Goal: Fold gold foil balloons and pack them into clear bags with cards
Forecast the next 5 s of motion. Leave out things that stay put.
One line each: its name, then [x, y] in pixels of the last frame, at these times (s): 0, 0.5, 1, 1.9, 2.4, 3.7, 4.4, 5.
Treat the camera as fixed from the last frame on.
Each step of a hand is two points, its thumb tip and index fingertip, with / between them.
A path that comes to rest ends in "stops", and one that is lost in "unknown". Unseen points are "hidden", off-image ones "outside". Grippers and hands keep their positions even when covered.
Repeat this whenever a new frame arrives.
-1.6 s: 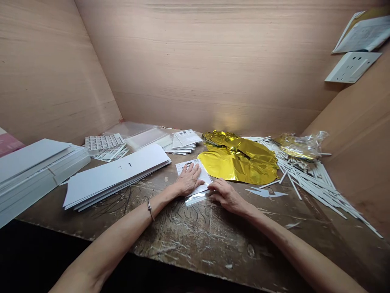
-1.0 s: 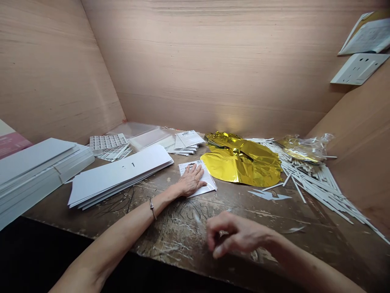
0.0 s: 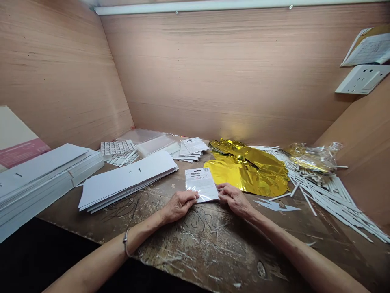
bagged white card packet: [201, 185] [198, 172] [194, 140] stops
gold foil balloon: [247, 177] [247, 177] [247, 177] [247, 177] [247, 177] [247, 177] [239, 170] [244, 169]
left hand: [196, 200]/[200, 204] [192, 186]/[189, 185] [190, 139]/[187, 137] [187, 160]/[184, 155] [182, 154]/[183, 149] [189, 140]/[190, 137] [269, 171]/[268, 175] [269, 165]/[271, 168]
right hand: [221, 196]/[223, 202] [216, 186]/[220, 190] [195, 159]/[191, 156] [201, 160]/[199, 159] [259, 167]/[258, 161] [278, 173]/[285, 167] [285, 174]/[285, 175] [283, 162]/[287, 153]

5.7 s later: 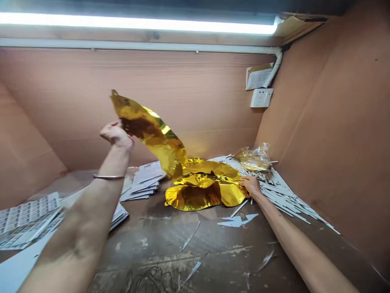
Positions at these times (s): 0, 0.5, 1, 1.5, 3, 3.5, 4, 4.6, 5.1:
gold foil balloon: [188, 185] [125, 169] [56, 226] [36, 243] [140, 258] [154, 269] [143, 262] [135, 269] [148, 250]
right hand: [237, 180]/[239, 180] [207, 145]/[207, 133] [146, 136]/[156, 120] [158, 153]/[158, 138] [198, 280]/[189, 281] [204, 269]/[197, 273] [152, 244]/[154, 244] [156, 218]/[152, 219] [169, 268]/[169, 269]

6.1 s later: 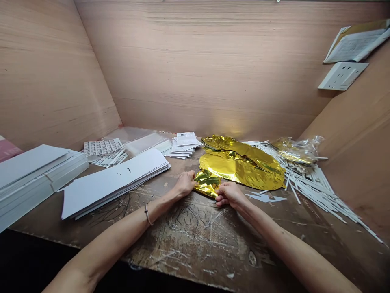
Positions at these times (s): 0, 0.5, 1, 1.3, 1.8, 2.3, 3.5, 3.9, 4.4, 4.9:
gold foil balloon: [207, 184] [210, 186] [203, 189] [201, 189] [195, 176] [199, 186] [203, 181] [206, 176] [201, 189] [201, 186]
left hand: [197, 182]/[194, 181] [206, 194]/[206, 194] [207, 173]/[205, 173] [201, 172]/[198, 168] [191, 179]/[185, 166] [192, 199]/[190, 178] [202, 194]/[202, 189] [197, 177]/[198, 180] [194, 177]/[195, 172] [142, 184]/[139, 173]
right hand: [216, 192]/[218, 189] [219, 192]/[220, 191] [211, 180]/[216, 184] [208, 178]/[210, 182] [210, 182]/[203, 177] [215, 196]/[206, 194] [213, 184]/[212, 182] [213, 178]/[211, 172] [210, 181]/[211, 185] [206, 181]/[206, 181]

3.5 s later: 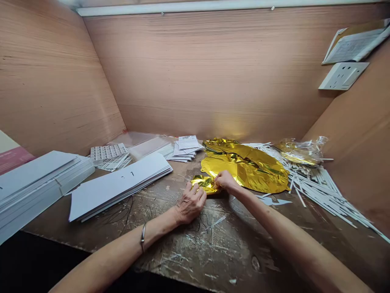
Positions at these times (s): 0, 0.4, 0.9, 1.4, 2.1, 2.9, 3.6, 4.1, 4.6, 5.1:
gold foil balloon: [205, 184] [208, 179] [203, 191] [203, 189] [208, 192] [210, 195] hidden hidden hidden hidden
white folding printed card: [121, 181] [121, 181] [121, 181] [119, 180] [182, 191] [200, 184] [206, 195] [205, 197] [195, 188] [191, 177]
left hand: [204, 196]/[204, 192] [199, 180]/[200, 183] [196, 180]/[197, 175] [146, 187]/[143, 176] [186, 197]/[190, 192] [197, 195]/[200, 180] [215, 212]/[211, 190] [197, 184]/[197, 179] [158, 144]/[156, 144] [154, 139]/[155, 142]
right hand: [215, 187]/[215, 184] [215, 181]/[213, 175] [212, 184]/[213, 187] [208, 184]/[208, 184] [209, 188]/[213, 191] [210, 188]/[211, 191] [210, 186]/[211, 184] [213, 188]/[211, 181] [208, 189]/[209, 195] [209, 184]/[205, 190]

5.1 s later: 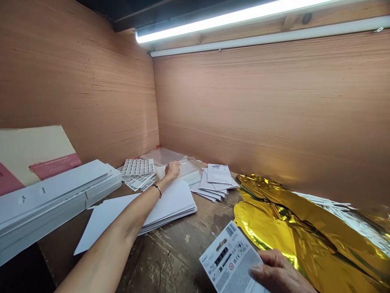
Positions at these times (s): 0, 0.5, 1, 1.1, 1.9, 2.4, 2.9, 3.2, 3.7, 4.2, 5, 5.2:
white folding printed card: [235, 265] [258, 216] [267, 222] [269, 222] outside [255, 288] [263, 283] [255, 269] [254, 262] [252, 252] [240, 239] [240, 241]
clear plastic bag: [180, 171] [231, 258] [250, 292] outside [228, 279] [231, 242] [265, 274] [256, 266] [254, 264] [253, 256] [242, 246] [242, 250]
left hand: [183, 164]/[184, 166] [242, 271]/[249, 261] [246, 267]/[240, 248] [253, 286]/[249, 278] [227, 249]/[225, 258] [226, 251]/[222, 249] [249, 263]/[250, 256] [243, 270]/[246, 256] [241, 263]/[245, 253] [239, 263]/[240, 259] [240, 276]/[239, 255] [242, 276]/[239, 258]
right hand: [256, 271]/[246, 277] [269, 227]/[266, 223] [284, 233]/[277, 229] [285, 233]/[279, 229] outside [275, 288]/[268, 291] [290, 275]/[281, 263] [279, 278]/[269, 260] [271, 286]/[261, 264] [262, 275]/[252, 265] outside outside

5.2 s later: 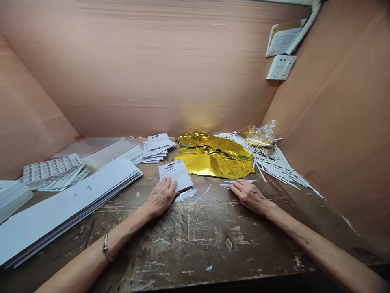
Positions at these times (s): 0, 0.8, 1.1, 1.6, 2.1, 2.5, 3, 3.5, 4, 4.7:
white folding printed card: [175, 176] [177, 171] [177, 168] [177, 167] [179, 168] [170, 177] stops
clear plastic bag: [177, 180] [177, 173] [178, 170] [178, 169] [179, 170] [172, 180] [169, 181] [168, 182] [172, 181] [169, 180]
white plastic straw: [235, 185] [212, 194] [216, 187] [179, 164] [177, 172] hidden hidden hidden hidden hidden
left hand: [178, 192]/[178, 186] [174, 177]/[170, 182] [172, 173]/[169, 178] [171, 172]/[170, 176] [175, 175]/[174, 177] [175, 195]/[173, 194] [177, 180]/[174, 171] stops
right hand: [236, 191]/[229, 189] [224, 205]/[218, 206] [226, 192]/[221, 194] [205, 157]/[205, 157] [197, 168]/[194, 171] [190, 185]/[190, 182] [186, 191]/[187, 191] [187, 193]/[185, 191] [184, 236]/[180, 238] [187, 189]/[189, 190]

